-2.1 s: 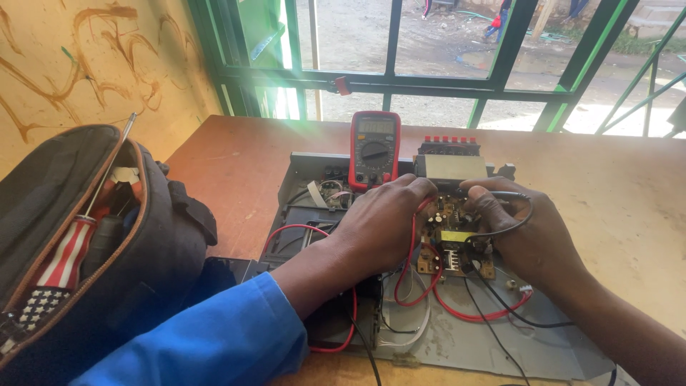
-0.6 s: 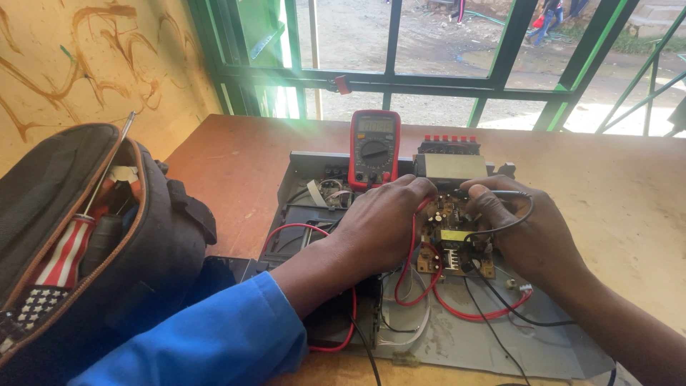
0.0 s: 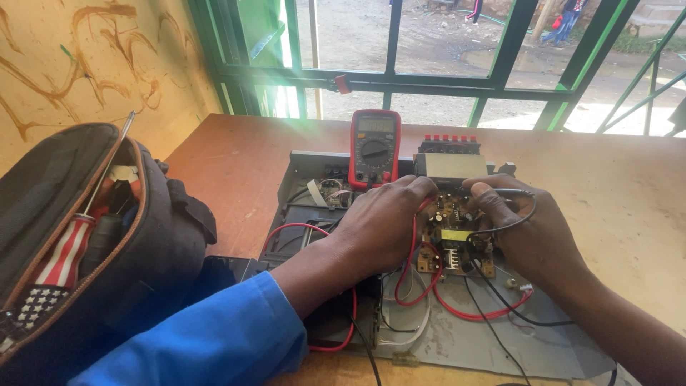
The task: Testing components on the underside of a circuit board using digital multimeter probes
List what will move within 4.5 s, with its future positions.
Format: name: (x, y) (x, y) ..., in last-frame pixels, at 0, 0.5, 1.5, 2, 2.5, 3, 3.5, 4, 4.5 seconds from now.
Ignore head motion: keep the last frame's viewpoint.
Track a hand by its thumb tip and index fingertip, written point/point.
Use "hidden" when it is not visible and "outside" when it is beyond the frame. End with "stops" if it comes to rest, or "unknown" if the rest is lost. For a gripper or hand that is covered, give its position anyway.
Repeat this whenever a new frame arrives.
left hand: (436, 201)/(432, 204) (434, 201)/(428, 204) (425, 204)/(430, 207) (435, 201)/(433, 201) (433, 201)/(432, 205) (435, 220)/(438, 203) (431, 209)/(437, 191) (434, 215)/(437, 196) (431, 216)/(438, 195)
right hand: (478, 184)/(462, 201) (481, 184)/(466, 205) (481, 184)/(463, 182) (490, 181)/(467, 188) (484, 184)/(464, 186) stops

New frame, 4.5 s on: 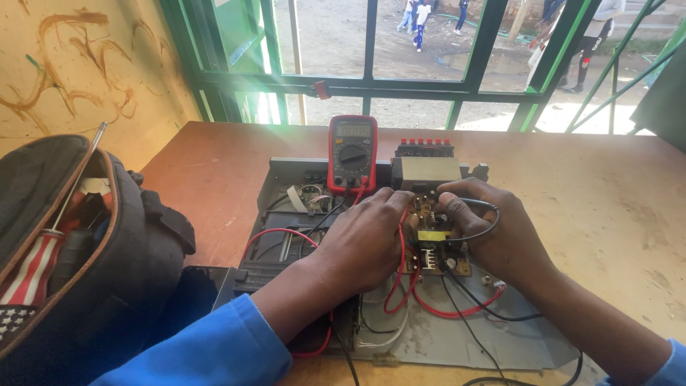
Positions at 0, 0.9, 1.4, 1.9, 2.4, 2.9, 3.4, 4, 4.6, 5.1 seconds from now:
black multimeter probe: (465, 200) (465, 200) (466, 200) (465, 200) (466, 198) (465, 198) (466, 198) (464, 197) (480, 194) (471, 199)
left hand: (406, 218)/(413, 197) (401, 219)/(412, 197) (409, 220)/(413, 200) (405, 221)/(409, 199) (405, 220)/(410, 198) (404, 220)/(410, 197) (405, 223)/(411, 199) (398, 222)/(410, 198) (389, 229)/(412, 201) (394, 227)/(413, 207)
right hand: (444, 194)/(436, 191) (444, 192)/(435, 192) (443, 192)/(435, 191) (445, 194)/(436, 191) (449, 198)/(435, 189) (448, 195)/(437, 189) (450, 193)/(437, 188) (448, 191)/(430, 184) (469, 190)/(447, 190) (455, 194)/(440, 196)

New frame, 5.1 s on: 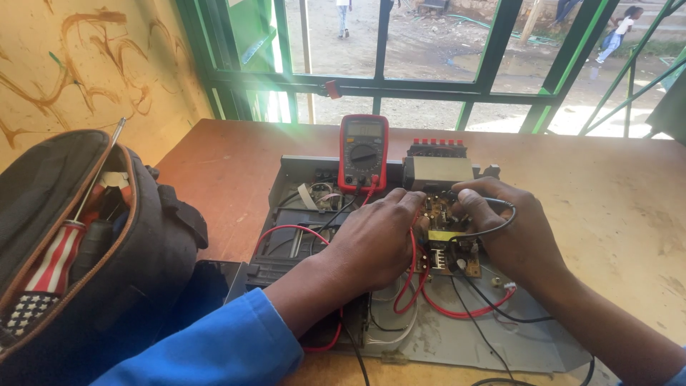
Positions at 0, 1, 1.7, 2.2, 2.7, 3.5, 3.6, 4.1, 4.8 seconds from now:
left hand: (405, 227)/(423, 206) (421, 217)/(422, 197) (418, 213)/(424, 206) (427, 214)/(426, 208) stops

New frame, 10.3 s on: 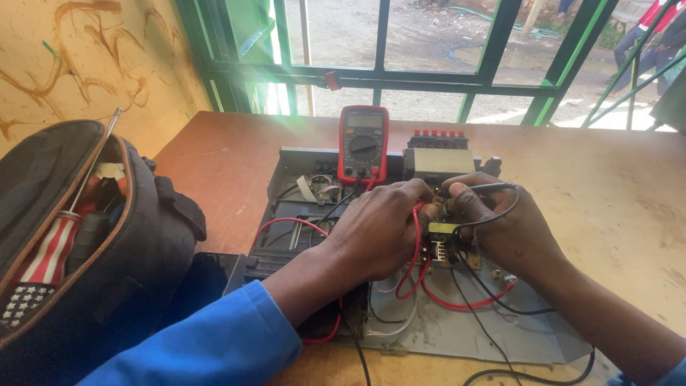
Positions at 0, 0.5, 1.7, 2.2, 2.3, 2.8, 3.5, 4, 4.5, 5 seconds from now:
right hand: (455, 182)/(445, 186) (453, 183)/(443, 185) (455, 181)/(444, 185) (456, 186)/(444, 190) (452, 190)/(443, 188) stops

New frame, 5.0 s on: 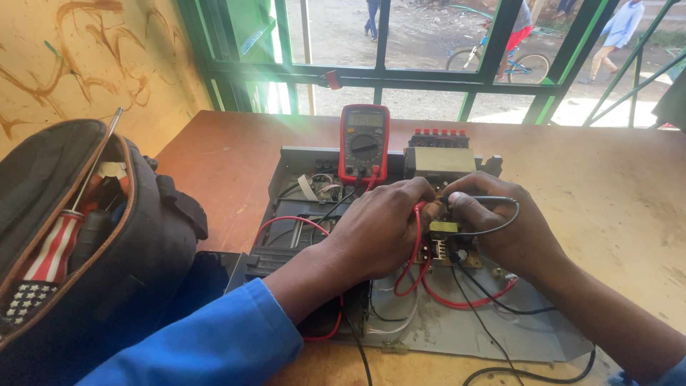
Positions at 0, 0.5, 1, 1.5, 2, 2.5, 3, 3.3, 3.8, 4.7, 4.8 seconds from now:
left hand: (431, 205)/(434, 203) (434, 205)/(434, 204) (433, 206)/(435, 205) (431, 208)/(431, 205) (441, 210)/(426, 212) stops

